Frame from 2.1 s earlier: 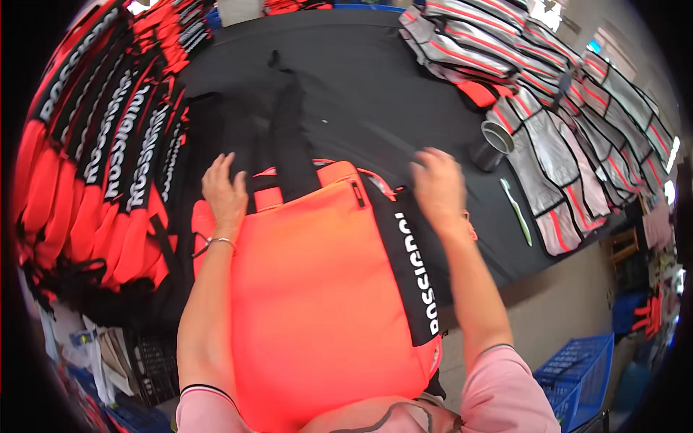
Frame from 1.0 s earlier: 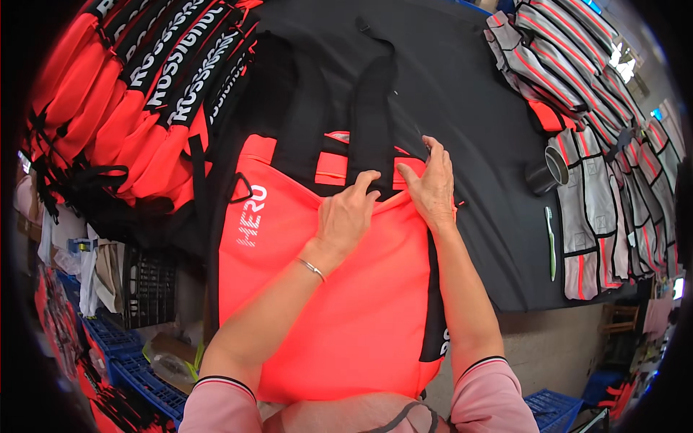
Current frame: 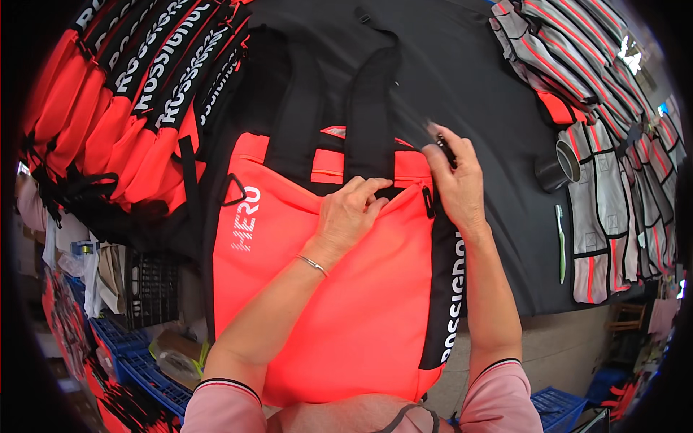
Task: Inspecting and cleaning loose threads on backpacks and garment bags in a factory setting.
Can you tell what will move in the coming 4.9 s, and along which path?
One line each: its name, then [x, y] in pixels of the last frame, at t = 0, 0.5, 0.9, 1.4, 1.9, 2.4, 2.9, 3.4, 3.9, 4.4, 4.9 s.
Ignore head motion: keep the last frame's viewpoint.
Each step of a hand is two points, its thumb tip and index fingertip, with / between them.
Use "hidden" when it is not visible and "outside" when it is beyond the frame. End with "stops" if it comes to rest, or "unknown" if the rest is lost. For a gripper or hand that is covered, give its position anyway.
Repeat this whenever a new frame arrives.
black thread snips: [445, 148] [439, 176] [430, 163] [397, 177] [396, 177] [394, 156] [393, 156] [388, 160] [369, 179] [366, 179] [374, 179]
left hand: [381, 200]/[383, 188] [388, 194]/[384, 194] [370, 188]/[365, 186] [375, 186]/[367, 185] [371, 188]/[365, 187] [347, 183]/[341, 180] [343, 175]/[338, 177] [355, 184]/[347, 184] [349, 182]/[341, 181] [353, 218]/[348, 213] [312, 177]/[309, 170]
right hand: [427, 149]/[434, 130] [421, 169]/[423, 164] [417, 169]/[421, 158] [403, 181]/[405, 167] [400, 182]/[405, 170] [391, 160]/[401, 151] [388, 161]/[401, 153] [386, 165]/[399, 156] [372, 183]/[382, 175] stops

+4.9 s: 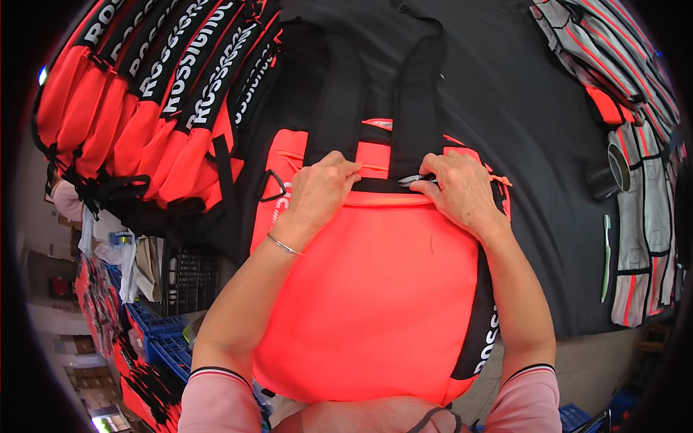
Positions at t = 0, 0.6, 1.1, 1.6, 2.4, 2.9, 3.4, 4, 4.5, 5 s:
neon red Rossignol Hero backpack: [374, 273] [370, 270] [370, 268] [368, 267] [363, 268] [363, 269] [358, 268] [354, 270] [355, 269] [395, 272]
black thread snips: [419, 179] [364, 171] [370, 169] [368, 158] [366, 166] [369, 156] [332, 165] [328, 169] [439, 79] hidden
left hand: [355, 175]/[351, 167] [335, 171]/[334, 174] [336, 175]/[332, 176] [336, 188]/[328, 180] [303, 179]/[301, 169] [313, 172]/[308, 172] [296, 179]/[291, 178] [291, 180]/[287, 178] [353, 237]/[338, 189] [251, 151]/[283, 139]
right hand: [419, 185]/[431, 176] [366, 176]/[383, 163] [367, 174]/[381, 162] [382, 159]/[382, 142] [383, 162]/[379, 153] [374, 164]/[377, 149] [329, 170]/[341, 160] [323, 171]/[337, 162] [433, 77]/[438, 91] [351, 127]/[350, 96]

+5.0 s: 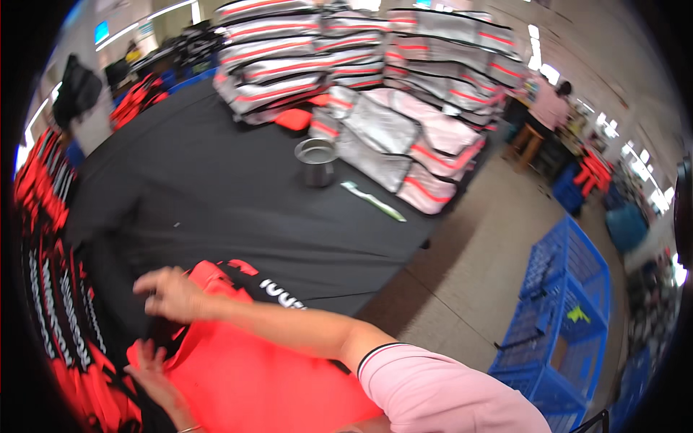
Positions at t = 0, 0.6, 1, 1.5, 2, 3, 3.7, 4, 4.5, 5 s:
neon red Rossignol Hero backpack: [265, 363] [297, 373] [276, 384] [253, 392] [248, 390] [252, 392] [261, 394] [259, 394] [255, 403] [253, 413]
black thread snips: hidden hidden hidden [310, 380] [315, 397] [328, 401] [361, 412] [362, 392] [341, 421] [337, 431]
left hand: [128, 361]/[138, 341] [230, 379]/[213, 358] [284, 419]/[265, 407] [303, 411]/[292, 404] [307, 411]/[296, 402] [318, 417]/[312, 410] outside/[293, 429] outside/[322, 428] outside/[340, 432] outside
right hand: [152, 305]/[139, 287] [219, 365]/[220, 351] [255, 399]/[261, 394] [308, 388]/[299, 375] [315, 401]/[320, 390] [327, 404]/[330, 392] [355, 427]/[358, 425] [346, 412]/[347, 407] [349, 423]/[331, 412] [351, 424]/[334, 425]

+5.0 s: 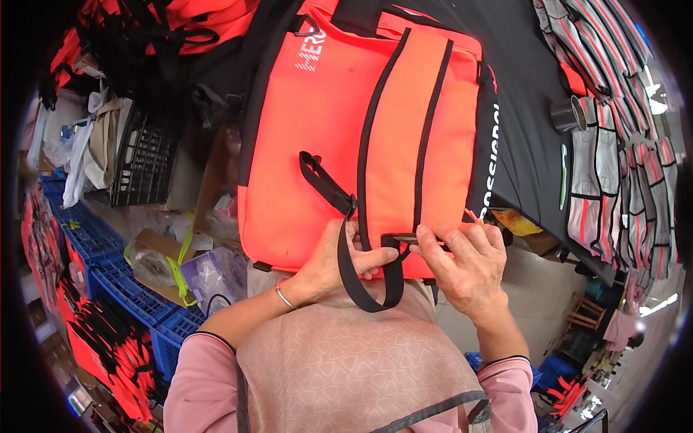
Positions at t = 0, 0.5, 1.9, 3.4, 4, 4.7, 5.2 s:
neon red Rossignol Hero backpack: [366, 141] [377, 134] [380, 134] [370, 134] [371, 134] [380, 135] [380, 127]
black thread snips: [412, 238] [435, 206] [430, 251] [421, 224] [433, 222] [397, 251] [427, 242]
left hand: [399, 253]/[387, 244] [386, 241]/[388, 217] [375, 238]/[365, 236] [397, 211]/[370, 216] [393, 210]/[364, 219] [393, 206]/[380, 223] [392, 210]/[380, 224]
right hand: [424, 248]/[428, 230] [412, 208]/[415, 219] [426, 259]/[443, 245] [426, 234]/[437, 219] [432, 232]/[442, 215] [408, 253]/[406, 229] [411, 235]/[416, 231]

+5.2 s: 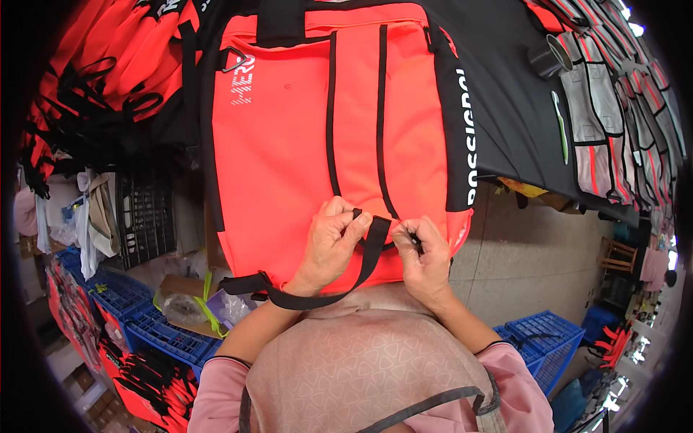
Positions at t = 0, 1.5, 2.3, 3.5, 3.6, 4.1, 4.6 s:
black thread snips: [416, 241] [404, 243] hidden [404, 235] [386, 243] [422, 245] [406, 239]
left hand: [370, 218]/[364, 233] [366, 215]/[377, 228] stops
right hand: [397, 238]/[401, 234] [406, 254]/[417, 235] [414, 245]/[416, 235] [391, 239]/[400, 217] [396, 240]/[396, 226] [402, 266]/[415, 253] [403, 248]/[417, 234]

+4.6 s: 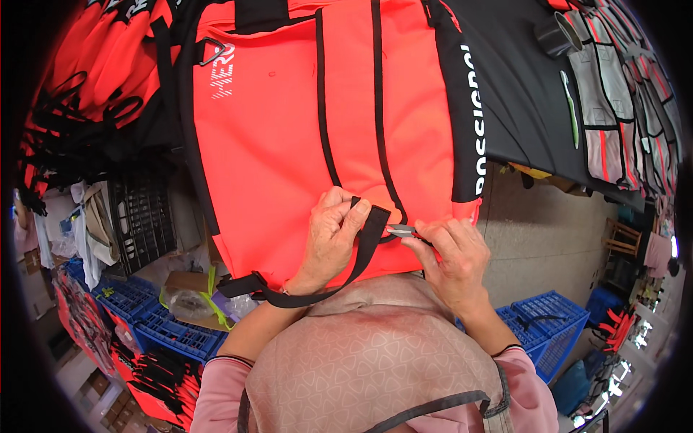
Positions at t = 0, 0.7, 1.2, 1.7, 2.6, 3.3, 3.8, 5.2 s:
neon red Rossignol Hero backpack: [330, 128] [329, 128] [328, 130] [329, 129] [334, 133] [333, 133] [332, 136] [352, 117]
black thread snips: [410, 233] [406, 231] [423, 240] [412, 239] [399, 251] [460, 220] [420, 238] [464, 42]
left hand: [365, 204]/[374, 219] [363, 209]/[370, 228] [371, 208]/[367, 228] [372, 208]/[370, 228] [376, 209]/[372, 220] [387, 243]/[380, 231] [388, 249]/[374, 239] [446, 161]/[430, 99]
right hand: [408, 243]/[422, 227] [403, 241]/[410, 223] [417, 248]/[432, 234] [413, 242]/[426, 234] [397, 256]/[412, 249] [448, 225]/[461, 213] [421, 246]/[434, 235] [442, 28]/[444, 40]

